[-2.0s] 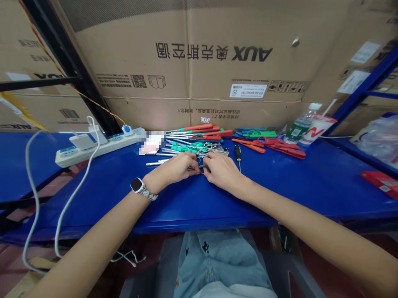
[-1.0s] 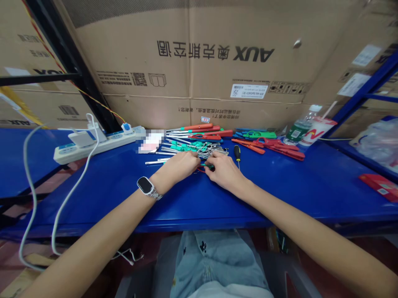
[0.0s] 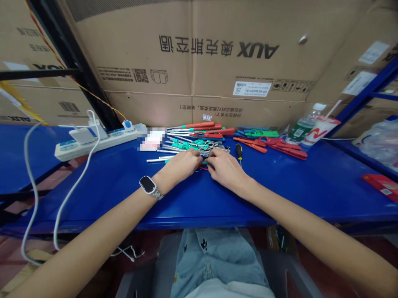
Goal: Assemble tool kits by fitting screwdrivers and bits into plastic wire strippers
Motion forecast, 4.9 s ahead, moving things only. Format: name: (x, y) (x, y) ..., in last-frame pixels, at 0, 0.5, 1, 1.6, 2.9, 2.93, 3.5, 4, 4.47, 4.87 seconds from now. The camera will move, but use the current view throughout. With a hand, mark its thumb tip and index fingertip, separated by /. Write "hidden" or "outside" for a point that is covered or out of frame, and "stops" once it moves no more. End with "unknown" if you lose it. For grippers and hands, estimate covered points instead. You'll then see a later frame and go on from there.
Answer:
left hand: (198, 162)/(196, 166) (201, 162)/(198, 165) (199, 161)/(198, 166) (204, 161)/(202, 164) (202, 160)/(202, 166) (202, 160)/(201, 166) (201, 161)/(202, 166) (199, 165)/(206, 164) (196, 164)/(201, 165) (191, 164)/(197, 165)

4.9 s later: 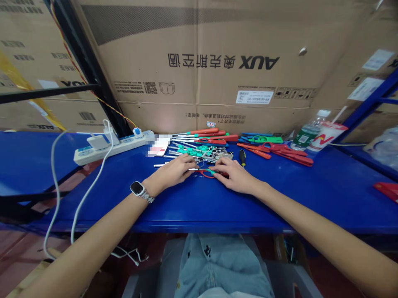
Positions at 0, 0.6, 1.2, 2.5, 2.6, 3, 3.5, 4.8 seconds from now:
red plastic handle cover: hidden hidden (228, 139) (216, 143) (217, 146) (221, 166) (218, 172) (219, 170)
left hand: (195, 170)/(200, 170) (193, 171)/(198, 171) (197, 156)/(198, 159) (207, 144)/(210, 142) (208, 147)/(211, 144) (211, 158)/(210, 159) (206, 158)/(202, 164) (213, 176)/(213, 169)
right hand: (213, 174)/(208, 171) (213, 175)/(207, 170) (223, 160)/(219, 161) (220, 148)/(213, 140) (220, 151)/(214, 142) (220, 171)/(215, 163) (219, 176)/(215, 170) (221, 174)/(218, 170)

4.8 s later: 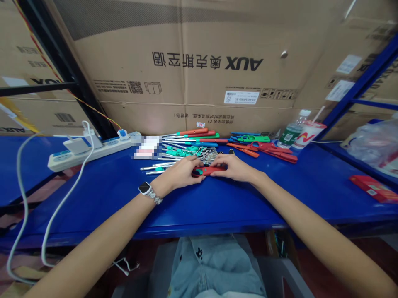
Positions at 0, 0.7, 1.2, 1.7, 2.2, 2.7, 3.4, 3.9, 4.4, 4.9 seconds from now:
red utility lighter with metal nozzle: (201, 172) (202, 172) (198, 169) (207, 155) (188, 149) (158, 167) (179, 159) (176, 161) (181, 162) (183, 161)
red plastic handle cover: (210, 171) (208, 171) (202, 169) (211, 157) (191, 158) (150, 176) hidden hidden hidden hidden
small green collar ring: hidden hidden hidden hidden hidden hidden (220, 137) (222, 142) (221, 146) (222, 148)
left hand: (204, 177)/(203, 170) (205, 179)/(204, 160) (198, 174)/(200, 162) (185, 145)/(180, 160) (181, 126)/(191, 141) (184, 148)/(178, 157) (191, 156)/(185, 166) (189, 159)/(181, 169) (189, 161)/(183, 170) (190, 161)/(186, 165)
right hand: (211, 175)/(209, 171) (212, 176)/(212, 173) (205, 173)/(205, 169) (210, 164)/(211, 168) (190, 170)/(188, 168) (187, 156)/(190, 156) (213, 140)/(212, 144) (219, 140)/(216, 144) (220, 145)/(223, 147) (220, 143)/(225, 148)

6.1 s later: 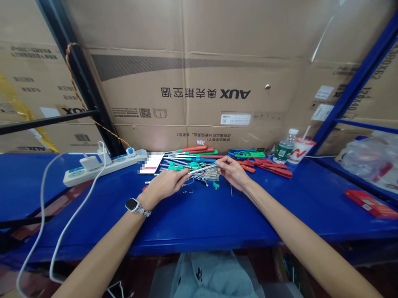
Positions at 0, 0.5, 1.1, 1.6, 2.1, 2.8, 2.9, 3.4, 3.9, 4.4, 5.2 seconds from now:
red utility lighter with metal nozzle: (182, 175) (184, 174) (191, 177) (184, 175) (177, 185) (194, 167) (195, 168) (192, 187) (185, 197) stops
red plastic handle cover: hidden hidden hidden hidden (172, 203) (198, 173) (198, 174) (200, 188) (194, 195) (196, 198) (196, 198)
black and yellow screwdriver: (228, 174) (228, 174) (228, 174) (228, 174) (228, 174) (228, 174) (228, 174) (228, 174) (228, 174) (231, 175) (195, 162)
small green collar ring: (216, 164) (211, 165) (195, 176) (186, 174) hidden hidden hidden hidden hidden hidden (167, 198)
left hand: (190, 175)/(185, 180) (191, 174)/(187, 179) (194, 181)/(196, 170) (189, 182)/(195, 165) (194, 179)/(199, 163) (192, 138)/(192, 153) (190, 142)/(191, 156) (176, 175)/(165, 200) (195, 204)/(190, 192) (227, 177)/(226, 180) (198, 155)/(195, 159)
right hand: (218, 162)/(222, 164) (211, 165)/(212, 164) (193, 169)/(202, 179) (182, 169)/(190, 174) (176, 164)/(182, 166) (191, 175)/(194, 179) (193, 176)/(193, 178) (194, 190)/(199, 188) (190, 192)/(192, 187) (228, 178)/(230, 172) (188, 165)/(201, 160)

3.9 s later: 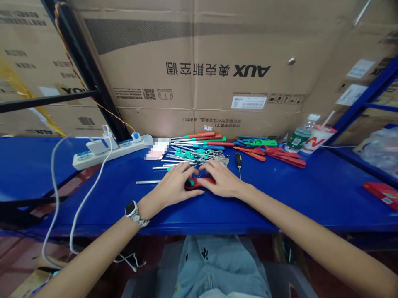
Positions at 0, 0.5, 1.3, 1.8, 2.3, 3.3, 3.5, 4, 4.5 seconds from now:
black and yellow screwdriver: (239, 162) (240, 162) (205, 148) (216, 148) (214, 148) (215, 148) (215, 148) (216, 147) (220, 147)
left hand: (203, 191)/(197, 179) (236, 164)/(235, 168) (207, 141)/(204, 145) (200, 146)/(197, 150) (195, 179)/(198, 177) (192, 181)/(191, 180) (193, 181)/(192, 181) (196, 162)/(196, 166) (201, 199)/(197, 188)
right hand: (198, 179)/(199, 174) (236, 166)/(239, 160) (197, 151)/(210, 146) (206, 150)/(212, 147) (203, 149)/(209, 149) (205, 150)/(212, 149) (205, 151)/(210, 150) (205, 149)/(211, 149) (208, 148)/(214, 147)

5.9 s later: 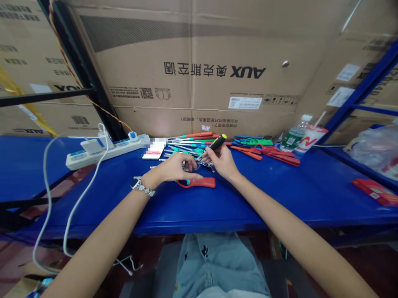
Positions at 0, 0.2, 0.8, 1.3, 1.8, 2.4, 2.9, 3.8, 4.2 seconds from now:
black and yellow screwdriver: (215, 147) (218, 145) (217, 146) (217, 145) (217, 145) (224, 141) (226, 141) (220, 143) (217, 145)
left hand: (201, 177)/(196, 172) (201, 186)/(194, 179) (196, 165)/(193, 165) (193, 164)/(193, 166) (195, 165)/(194, 167) (204, 177)/(198, 170) (206, 176)/(203, 181) (203, 179)/(199, 176) (202, 179)/(199, 176)
right hand: (204, 147)/(209, 148) (207, 144)/(211, 146) (207, 144)/(211, 146) (206, 145)/(211, 147) (206, 146)/(210, 147) (213, 141)/(218, 143) (214, 142)/(220, 143) (208, 145)/(214, 147) (206, 148)/(211, 149)

